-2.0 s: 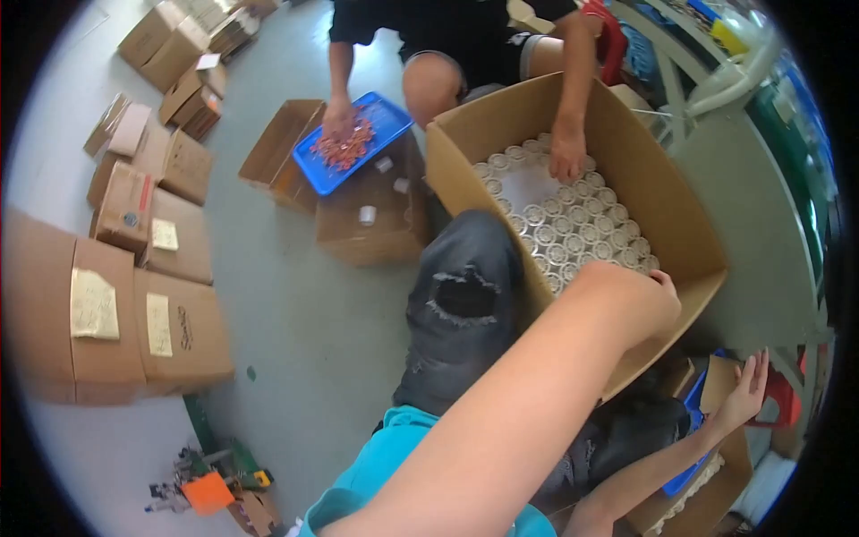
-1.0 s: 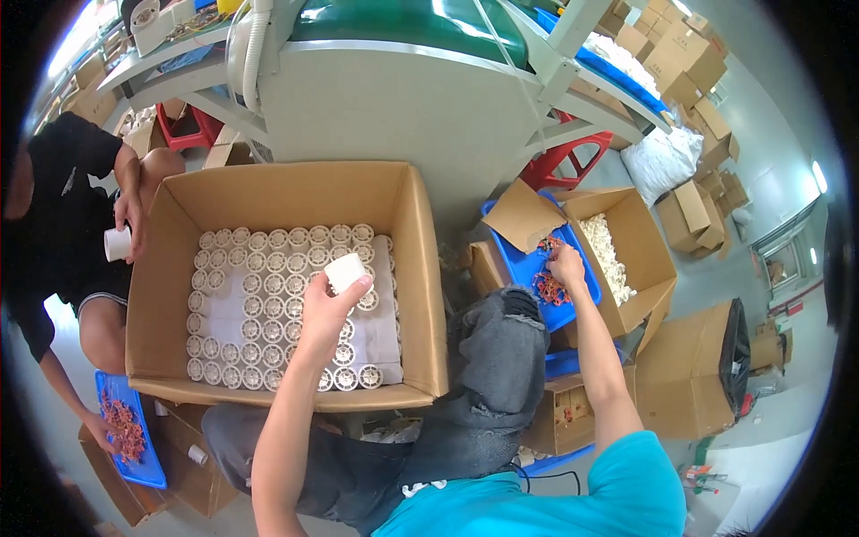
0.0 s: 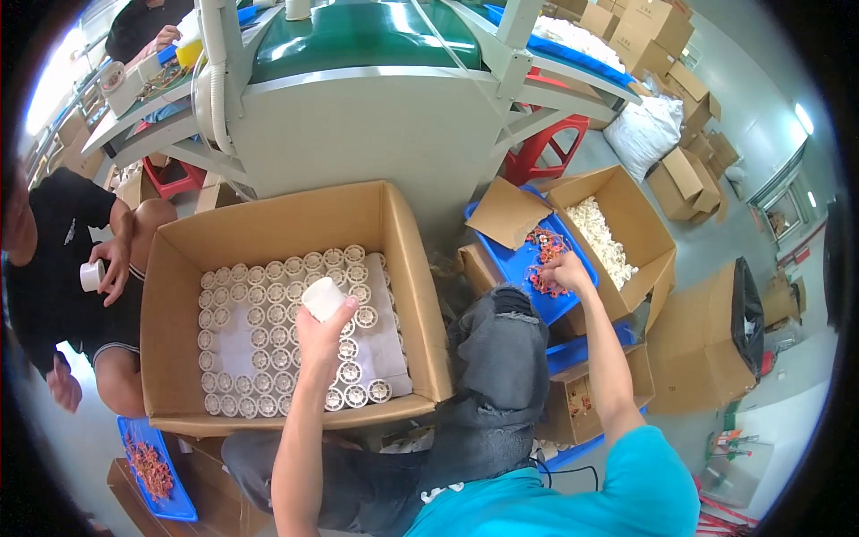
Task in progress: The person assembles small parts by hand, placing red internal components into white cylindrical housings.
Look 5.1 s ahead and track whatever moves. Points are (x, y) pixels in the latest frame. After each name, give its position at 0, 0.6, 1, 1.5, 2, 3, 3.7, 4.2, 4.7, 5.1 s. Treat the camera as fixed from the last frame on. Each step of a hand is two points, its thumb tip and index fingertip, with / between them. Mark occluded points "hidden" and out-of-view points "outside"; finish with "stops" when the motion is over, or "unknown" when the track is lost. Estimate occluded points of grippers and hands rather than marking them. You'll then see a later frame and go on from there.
white cylindrical housing: (322, 298) (328, 297) (328, 299) (329, 299) (330, 300) (328, 301) (333, 296) (333, 301) (374, 321) (303, 317)
red component with wire: hidden hidden hidden hidden hidden hidden hidden (579, 258) (426, 254) (347, 253)
left hand: (354, 301)/(341, 300) (360, 302)/(347, 300) (359, 304)/(346, 298) (357, 304)/(344, 299) (360, 305)/(346, 298) (360, 307)/(347, 304) (358, 304)/(338, 285) (361, 308)/(353, 300) (406, 358)/(394, 261) (338, 341)/(329, 314)
right hand: (547, 272)/(547, 274) (581, 248)/(581, 248) (593, 243)/(586, 244) (595, 240)/(592, 238) (590, 248)/(586, 245) (594, 245)/(590, 240) (539, 290)/(541, 279) (588, 279)/(581, 258) (434, 264)/(423, 251) (354, 263)/(346, 249)

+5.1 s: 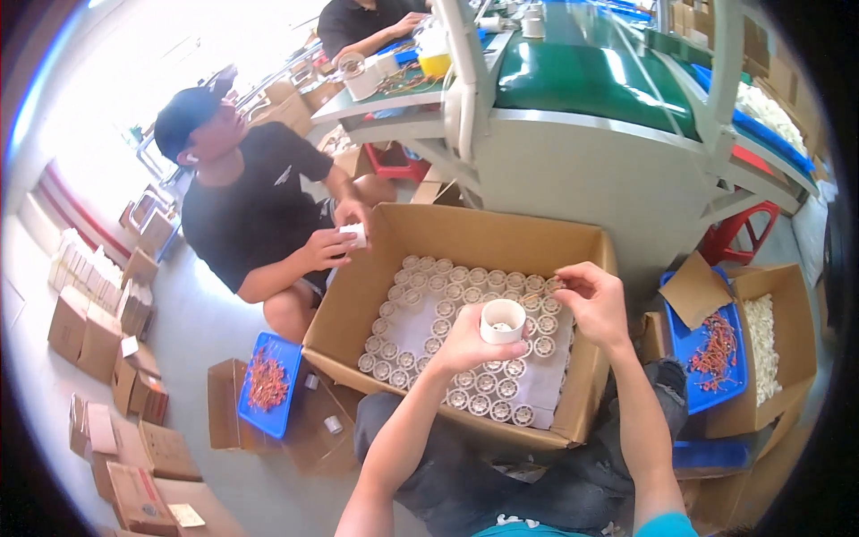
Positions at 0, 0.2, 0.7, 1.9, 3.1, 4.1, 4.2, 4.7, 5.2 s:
white cylindrical housing: (502, 322) (491, 327) (485, 297) (519, 323) (527, 336) (525, 159) (520, 119) (540, 40) hidden
red component with wire: (556, 282) (557, 285) (577, 283) (533, 320) hidden hidden hidden hidden hidden
left hand: (524, 353)/(524, 328) (500, 360)/(517, 333) (512, 313)/(491, 279) (527, 333)/(521, 299) (537, 342)/(524, 314) (551, 177)/(515, 135) (544, 128)/(514, 92) (558, 46)/(535, 17) (549, 59)/(535, 29)
right hand: (559, 293)/(556, 278) (565, 296)/(563, 279) (585, 292)/(589, 271) (545, 329)/(544, 313) (529, 344)/(525, 333) (569, 299)/(574, 270) (564, 298)/(572, 267) (551, 309)/(555, 278) (580, 286)/(588, 253)

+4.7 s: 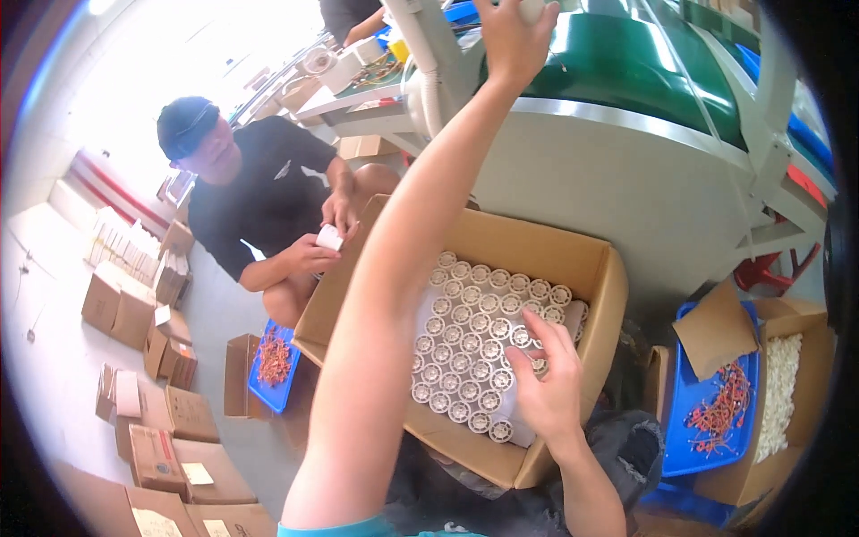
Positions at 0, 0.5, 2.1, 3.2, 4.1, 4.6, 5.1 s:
white cylindrical housing: (532, 8) hidden (519, 22) (519, 22) (519, 22) hidden hidden
white cylindrical housing: hidden hidden (498, 368) (480, 370) (462, 355) (447, 340) (455, 341)
red component with wire: hidden hidden (707, 418) (510, 333) (524, 338) (492, 368) (484, 371)
left hand: (551, 14)/outside (540, 31)/outside (522, 377)/(519, 361) (489, 372)/(491, 347) (486, 354)/(466, 327) (480, 338)/(446, 308) (484, 344)/(459, 315)
right hand: (512, 351)/(524, 315) (556, 327)/(572, 287) (700, 421)/(708, 419) (510, 353)/(507, 333) (527, 351)/(526, 335) (515, 382)/(509, 375) (505, 391)/(489, 380)

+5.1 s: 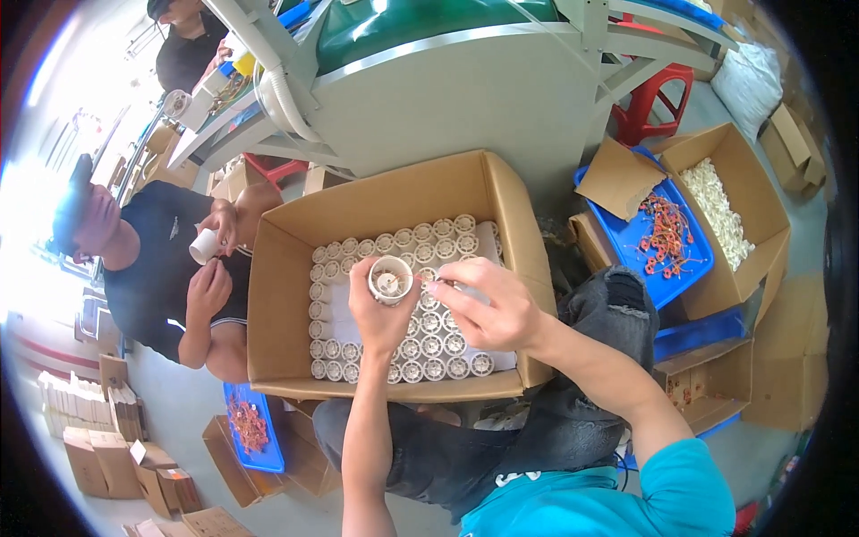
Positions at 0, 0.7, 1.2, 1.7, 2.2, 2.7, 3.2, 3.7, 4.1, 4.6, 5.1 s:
white cylindrical housing: (389, 279) (405, 284) (435, 298) (437, 298) (443, 299) (418, 261) outside outside outside stops
white cylindrical housing: (452, 295) (452, 295) (452, 295) (452, 295) (452, 295) (452, 295) (452, 295) (452, 295) (460, 286) (470, 272) (439, 294)
left hand: (417, 278)/(382, 263) (426, 292)/(402, 263) (450, 306)/(433, 272) (456, 310)/(436, 274) (458, 311)/(441, 276) (435, 264)/(411, 235) (351, 1)/outside (411, 23)/outside (465, 306)/(456, 286) (474, 290)/(457, 265) (465, 315)/(451, 282)
right hand: (457, 296)/(435, 284) (445, 307)/(426, 296) (443, 304)/(434, 292) (446, 303)/(439, 293) (448, 301)/(439, 292) (457, 261)/(451, 243) (450, 264)/(444, 244) (504, 211)/(501, 184) (491, 215)/(484, 193) (558, 177)/(553, 153) (647, 255)/(650, 247)

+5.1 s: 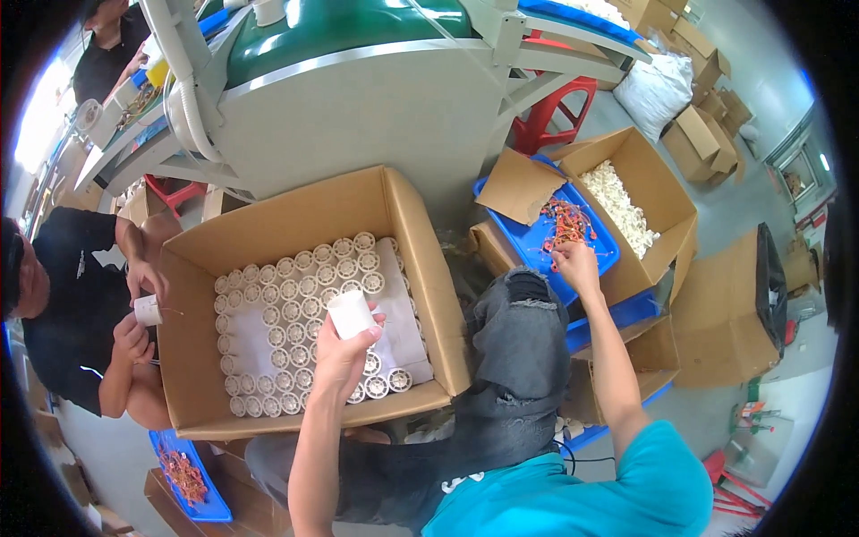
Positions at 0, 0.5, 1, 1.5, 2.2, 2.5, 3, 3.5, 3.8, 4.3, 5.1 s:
white cylindrical housing: (350, 314) (355, 316) (363, 343) (347, 334) (300, 322) (307, 322) (330, 328) (340, 331) (343, 332) stops
red component with wire: (552, 250) (577, 238) (352, 285) (362, 284) (350, 290) (338, 306) (333, 321) hidden hidden hidden hidden
left hand: (380, 332)/(361, 301) (379, 326)/(364, 300) (372, 335)/(358, 311) (357, 347)/(341, 316) (325, 316)/(287, 297) (329, 318)/(294, 299) (345, 320)/(318, 303) (359, 327)/(331, 307) (362, 327)/(333, 308) stops
right hand: (553, 256)/(555, 248) (577, 235)/(580, 234) (369, 303)/(366, 293) (374, 290)/(363, 275) (370, 290)/(362, 277) (359, 313)/(348, 301) (351, 327)/(337, 312) (352, 337)/(339, 325) (353, 338)/(339, 325) (356, 338)/(344, 326) (351, 339)/(347, 332)

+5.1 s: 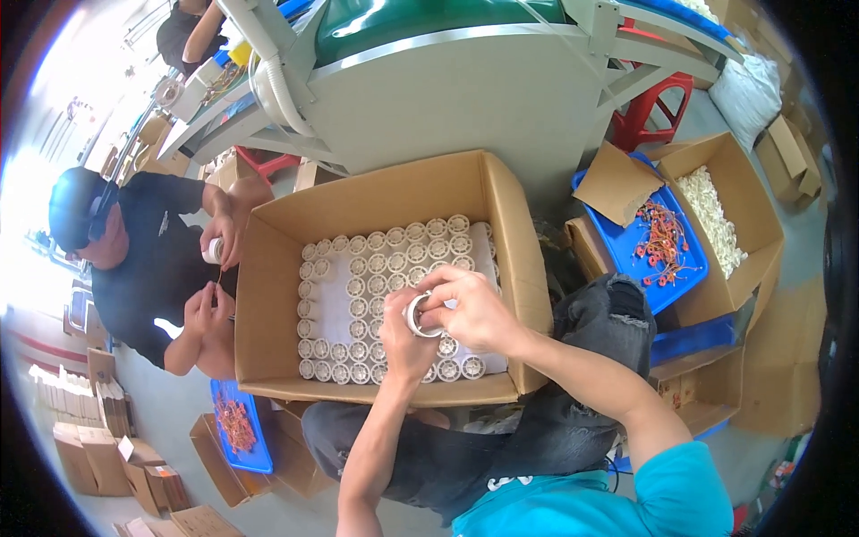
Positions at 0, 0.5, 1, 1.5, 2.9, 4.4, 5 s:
white cylindrical housing: (425, 315) (425, 311) (428, 317) (425, 318) outside outside outside
white cylindrical housing: hidden hidden hidden hidden hidden (446, 281) (435, 297)
left hand: (440, 307)/(414, 295) (445, 308)/(416, 287) (448, 317)/(421, 298) (439, 315)/(414, 299) (354, 6)/outside (421, 286)/(434, 271) (422, 302)/(435, 279)
right hand: (429, 322)/(426, 315) (434, 313)/(423, 303) (440, 320)/(425, 313) (435, 320)/(421, 314) (435, 273)/(428, 249) (617, 206)/(617, 183) (671, 275)/(673, 264)

